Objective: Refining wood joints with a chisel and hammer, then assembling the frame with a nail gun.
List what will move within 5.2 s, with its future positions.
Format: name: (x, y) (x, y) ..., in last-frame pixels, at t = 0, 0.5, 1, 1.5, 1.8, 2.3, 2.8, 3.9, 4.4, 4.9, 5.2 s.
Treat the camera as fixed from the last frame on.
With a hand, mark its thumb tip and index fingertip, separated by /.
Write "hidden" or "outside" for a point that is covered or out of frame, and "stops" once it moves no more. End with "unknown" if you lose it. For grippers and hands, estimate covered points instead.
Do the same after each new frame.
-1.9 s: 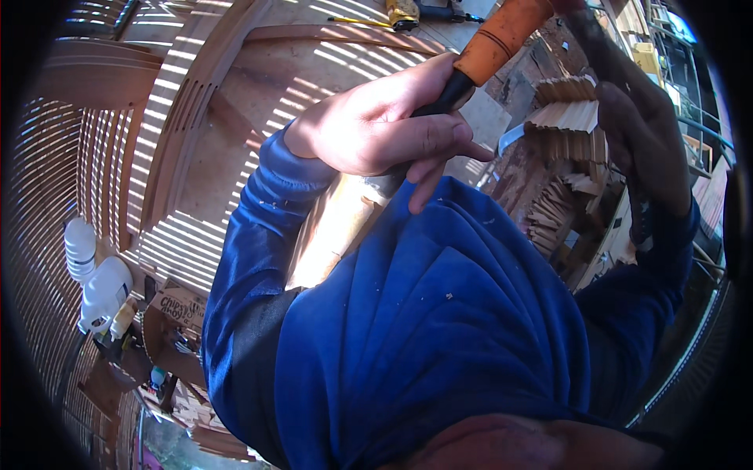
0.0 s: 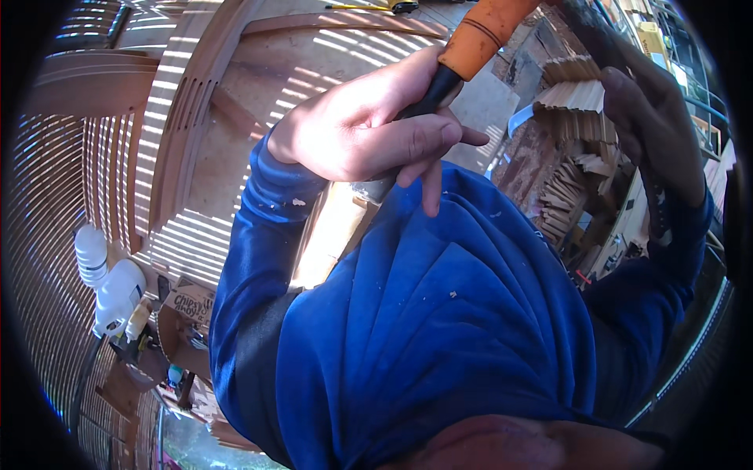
orange-handled chisel: (447, 78) (365, 26) (340, 95) (264, 104) (197, 231) (207, 272) (184, 278) (168, 282) (196, 293) (264, 235) (359, 136)
claw hammer with red collar: (624, 88) (617, 106) (525, 96) (447, 7) (381, 7) (360, 9) (406, 4) (406, 4) (367, 2) outside (492, 77)
left hand: (453, 119)/(479, 62) (396, 49)/(438, 20) (369, 203)/(368, 60) (321, 129)/(284, 104) (234, 220)/(228, 218) (232, 257)/(229, 254) (209, 260)/(220, 260) (185, 269)/(183, 268) (201, 278)/(229, 271) (280, 232)/(310, 239) (370, 144)/(411, 122)
right hand: (612, 62)/(599, 16) (617, 90)/(602, 56) (527, 85)/(520, 84) (452, 14)/outside (398, 7)/outside (367, 8)/outside (394, 195)/(354, 228) (377, 212)/(360, 243) (342, 11)/outside outside (506, 76)/(476, 70)

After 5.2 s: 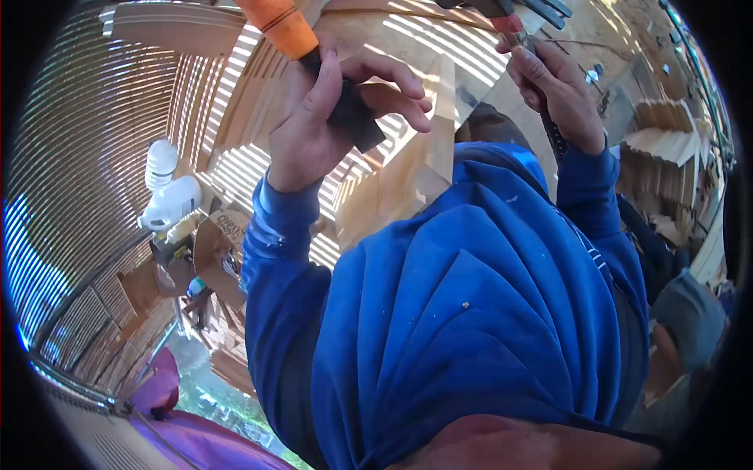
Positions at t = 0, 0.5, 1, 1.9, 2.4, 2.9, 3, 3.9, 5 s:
orange-handled chisel: (304, 54) (334, 53) (318, 60) (317, 55) (317, 53) (330, 58) (322, 55) (316, 50) (326, 56)
claw hammer with red collar: (529, 65) (577, 117) (583, 68) hidden hidden hidden hidden hidden outside
left hand: (313, 60)/(350, 49) (378, 72)/(370, 50) (366, 74)/(385, 61) (373, 78)/(365, 69) (370, 74)/(362, 67) (380, 78)/(365, 73) (371, 72)/(358, 69) (369, 74)/(351, 64) (376, 79)/(364, 69)
right hand: (522, 51)/(498, 47) (573, 106)/(551, 100) (561, 41)/(534, 39) unknown

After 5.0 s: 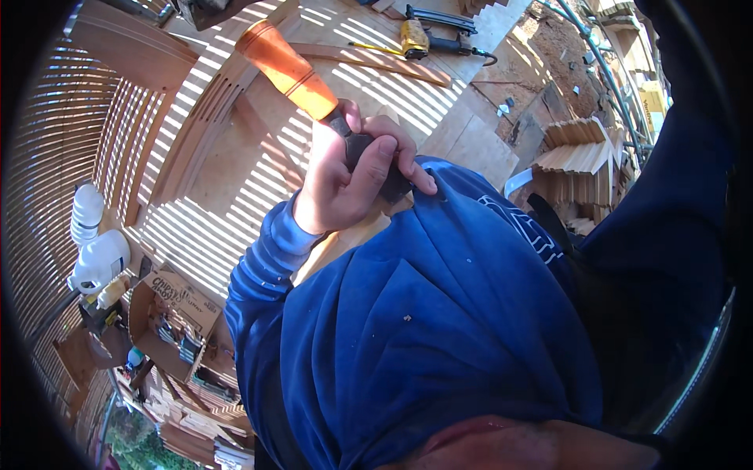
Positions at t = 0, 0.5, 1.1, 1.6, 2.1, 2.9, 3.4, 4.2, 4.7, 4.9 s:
orange-handled chisel: (327, 113) (271, 103) (223, 268) (209, 291) (184, 264) outside (391, 368) (408, 310) (393, 293) (393, 298)
claw hammer with red collar: (212, 9) (333, 16) (374, 26) (382, 37) stops
V-shaped wooden frame piece: (359, 233) (359, 233) (359, 233) (359, 233) (359, 233) (300, 222) (317, 245) (295, 200) (310, 188) (310, 188)
left hand: (380, 143)/(367, 132) (318, 133)/(309, 119) (253, 275)/(238, 275) (225, 274)/(230, 284) (211, 258)/(208, 260) (570, 441)/(522, 469) (393, 353)/(395, 358) (420, 304)/(418, 301) (406, 288)/(408, 292) (401, 294)/(398, 296)
right hand: outside outside (367, 30)/(359, 10) (402, 187)/(368, 196) (405, 217)/(400, 222) (340, 180)/(293, 165) (291, 239)/(240, 268) (287, 208)/(228, 203) (428, 272)/(406, 275) (422, 290)/(415, 281)

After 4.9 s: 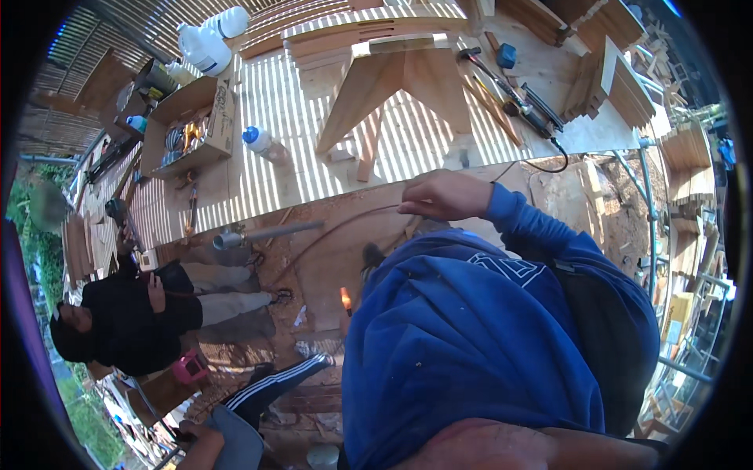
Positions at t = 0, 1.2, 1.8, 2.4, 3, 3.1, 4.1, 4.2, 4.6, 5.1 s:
orange-handled chisel: (347, 305) (511, 145) hidden hidden hidden hidden hidden hidden hidden hidden
V-shaped wooden frame piece: (400, 70) (400, 70) (400, 70) (387, 81) (314, 303) (291, 315) (408, 62) (411, 65) (423, 77) (421, 62)
left hand: (357, 307)/(352, 309) (358, 260)/(345, 246) (380, 324)/(375, 323) (406, 319)/(404, 318) (292, 251)/(166, 267) (282, 244)/(151, 275) (402, 79)/(339, 62) (407, 86)/(351, 71) (419, 92)/(377, 74) (428, 118)/(358, 99)
right hand: (410, 211)/(409, 205) (508, 152)/(512, 149) (433, 40)/(430, 10) (366, 67)/(388, 38) (436, 352)/(420, 348) (423, 366)/(408, 352) (462, 114)/(460, 94) (464, 113)/(461, 94) (473, 115)/(469, 104) (478, 109)/(467, 85)

